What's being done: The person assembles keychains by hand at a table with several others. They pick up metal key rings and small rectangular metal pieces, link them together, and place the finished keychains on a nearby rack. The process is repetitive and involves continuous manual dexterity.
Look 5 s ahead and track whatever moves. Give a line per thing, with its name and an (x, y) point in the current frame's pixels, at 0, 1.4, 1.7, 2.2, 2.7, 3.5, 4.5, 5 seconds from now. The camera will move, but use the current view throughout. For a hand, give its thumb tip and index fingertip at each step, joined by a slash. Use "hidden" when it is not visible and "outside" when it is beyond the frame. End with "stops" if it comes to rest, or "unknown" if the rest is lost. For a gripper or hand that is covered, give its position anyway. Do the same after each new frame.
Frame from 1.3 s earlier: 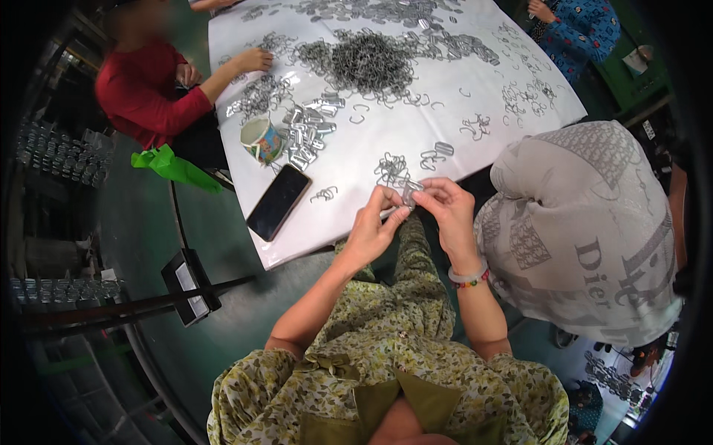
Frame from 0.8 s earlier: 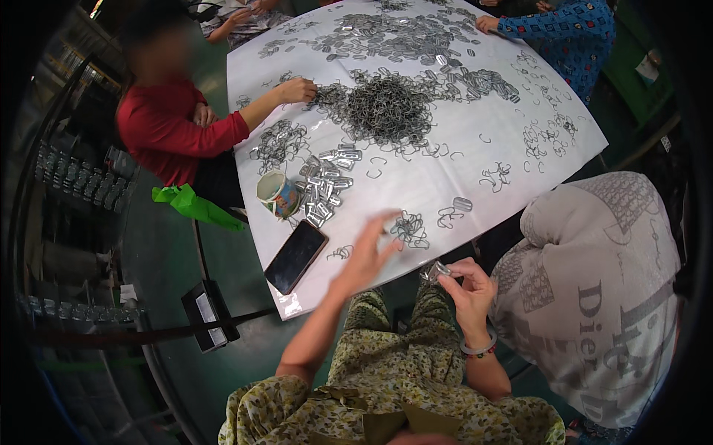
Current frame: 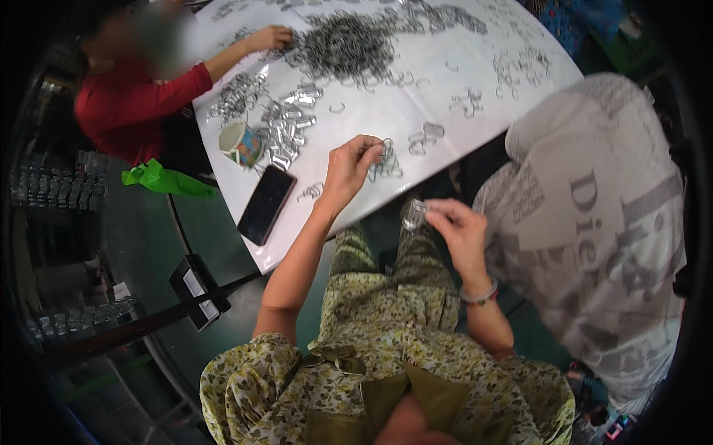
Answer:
chain of linked metal plates and hooks: (414, 215) (385, 244) (378, 235) (395, 219) (404, 221) (402, 220) (411, 223) (405, 232)
slotted rectangular metal plate: hidden hidden (326, 135) (399, 193) (411, 211) hidden hidden hidden
left hand: (379, 150)/(378, 147) (383, 254)/(378, 247) (375, 243)/(371, 240) (393, 228)/(390, 221) (402, 240)/(394, 217) (342, 113)/(345, 110) (407, 233)/(403, 223) (401, 241)/(397, 233)
right hand: (426, 215)/(427, 204) (304, 136)/(294, 124) (326, 138)/(329, 133) (408, 198)/(405, 181) (414, 222)/(418, 209) (411, 223)/(413, 217) (425, 163)/(419, 151) (371, 82)/(366, 80)

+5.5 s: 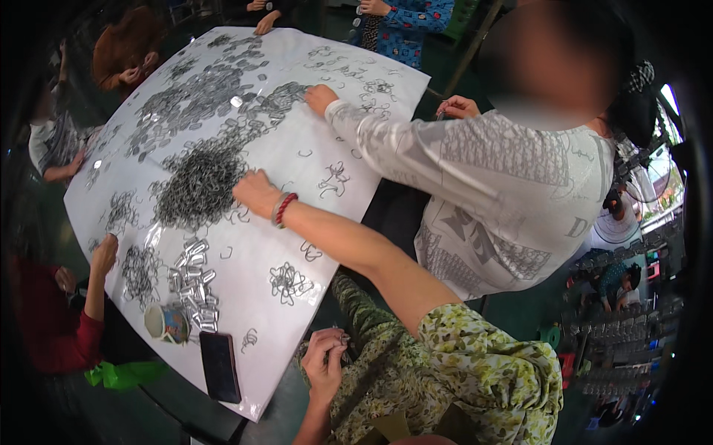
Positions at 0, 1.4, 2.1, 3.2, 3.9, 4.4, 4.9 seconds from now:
chain of linked metal plates and hooks: (343, 339) (365, 350) (368, 349) (360, 357) (354, 353) (358, 357) (350, 367)
curved metal wire hook: hidden hidden hidden hidden hidden (285, 277) (256, 362)
left hand: (343, 343)/(339, 342) (366, 355)/(359, 353) (370, 356)/(363, 355) (362, 364)/(357, 362) (358, 362)/(351, 360) (360, 364)/(351, 361) (353, 373)/(344, 371)
right hand: (248, 194)/(248, 197) (331, 231)/(315, 224) (313, 268)/(294, 254) (291, 253)/(289, 251) (287, 289)/(284, 285) (283, 277)/(285, 272) (263, 354)/(261, 352)

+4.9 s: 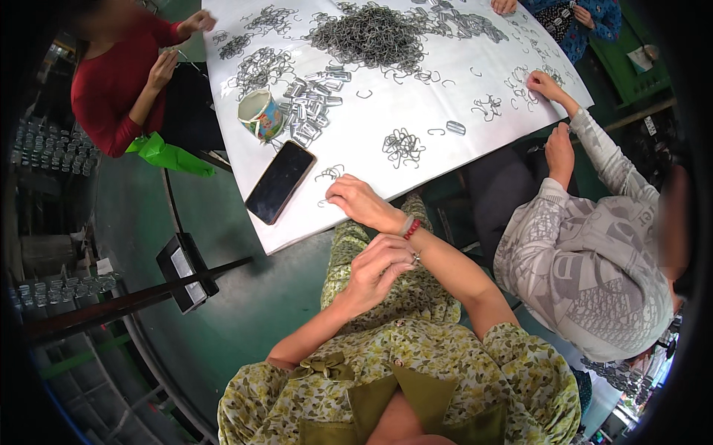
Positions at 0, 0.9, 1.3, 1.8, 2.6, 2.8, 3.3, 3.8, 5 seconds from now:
chain of linked metal plates and hooks: (416, 259) (422, 254) (418, 251) (418, 253) (418, 261) (417, 256) (417, 255) (421, 246) (395, 229)
left hand: (413, 266)/(408, 259) (420, 266)/(417, 260) (416, 263)/(413, 255) (415, 264)/(412, 255) (417, 270)/(413, 263) (417, 264)/(411, 257) (413, 259)/(410, 256) (418, 254)/(416, 247) (387, 232)/(385, 231)
right hand: (331, 202)/(330, 199) (405, 152)/(406, 148) (425, 131)/(428, 130) (432, 122)/(428, 105) (429, 122)/(423, 113) (445, 136)/(440, 121) (429, 152)/(420, 127) (436, 97)/(432, 86) (387, 111)/(382, 91)

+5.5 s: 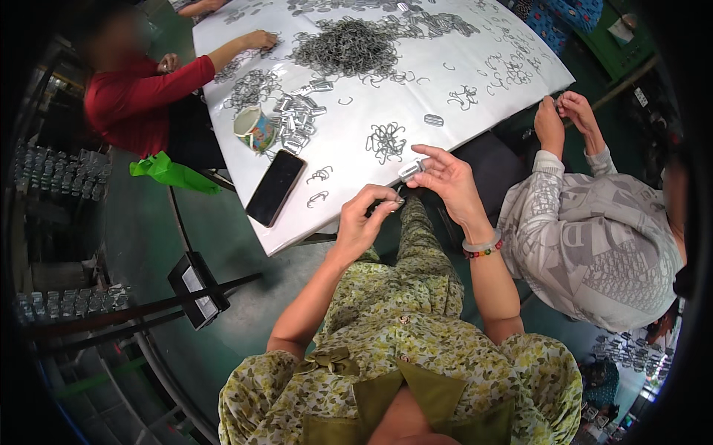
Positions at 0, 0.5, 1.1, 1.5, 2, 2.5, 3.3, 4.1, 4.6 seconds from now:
chain of linked metal plates and hooks: (399, 198) (410, 193) (431, 177) (436, 183) (434, 186) (439, 184) (425, 207) (426, 231) hidden
left hand: (391, 204)/(392, 198) (409, 196)/(405, 191) (414, 192)/(408, 179) (388, 86)/(386, 85) (372, 104)/(373, 102) (431, 193)/(428, 182) (420, 214)/(416, 207) (420, 239)/(418, 232) (400, 232)/(395, 226)
right hand: (415, 175)/(411, 148) (419, 170)/(421, 155) (435, 178)/(438, 166) (441, 189)/(442, 177) (440, 186)/(438, 174) (440, 189)/(441, 180) (401, 88)/(405, 89) (356, 138)/(341, 131) (330, 113)/(322, 106)

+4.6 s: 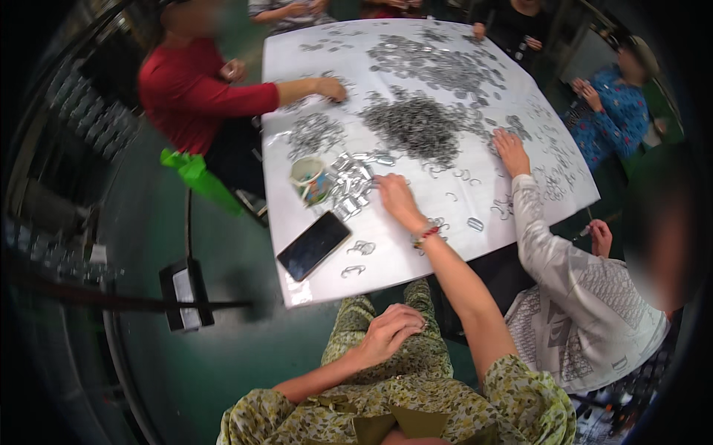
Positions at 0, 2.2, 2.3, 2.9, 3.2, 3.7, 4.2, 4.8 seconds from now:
chain of linked metal plates and hooks: hidden (448, 291) (449, 292) (460, 288) (470, 288) (455, 293) (445, 300) (439, 287)
slotted rectangular metal plate: hidden hidden hidden hidden hidden (380, 160) (378, 158) (459, 266)
left hand: (418, 329)/(416, 323) (449, 181)/(446, 179) (450, 181)/(447, 179) (460, 271)/(459, 268) (462, 294)/(465, 288) (449, 300)/(450, 294) (438, 307)/(439, 300) (433, 291)/(434, 289)
right hand: (380, 187)/(374, 177) (450, 297)/(456, 289) (451, 296)/(457, 289) (467, 291)/(469, 284) (470, 294)/(474, 286) (458, 216)/(452, 211) (382, 174)/(383, 165) (453, 264)/(453, 240)

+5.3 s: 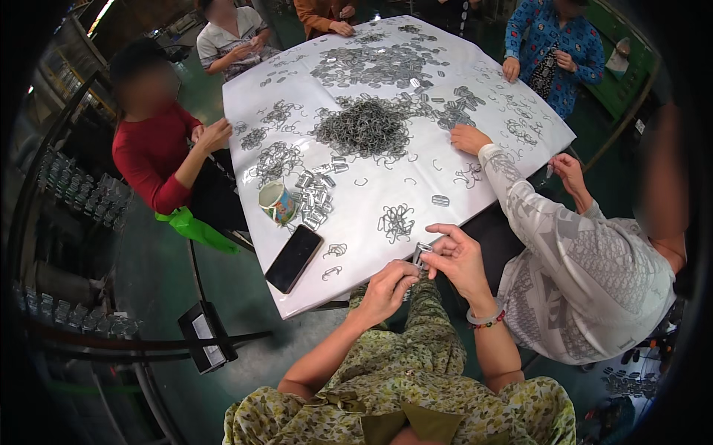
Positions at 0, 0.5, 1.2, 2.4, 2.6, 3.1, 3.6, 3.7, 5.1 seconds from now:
chain of linked metal plates and hooks: (419, 270) (423, 274) (423, 278) (440, 267) (444, 275) (426, 294) (405, 294) (399, 295) (433, 279)
left hand: (414, 279)/(414, 275) (394, 240)/(394, 230) (438, 176)/(438, 176) (436, 273)/(434, 267) (438, 282)/(437, 276) (423, 308)/(423, 301) (403, 301)/(401, 298) (399, 299)/(396, 297) (436, 286)/(432, 275)
right hand: (423, 256)/(425, 232) (426, 274)/(428, 265) (432, 276)/(432, 269) (442, 269)/(442, 262) (466, 234)/(459, 230) (343, 177)/(339, 173) (332, 176)/(330, 174) (330, 178)/(326, 175) (446, 273)/(450, 262)

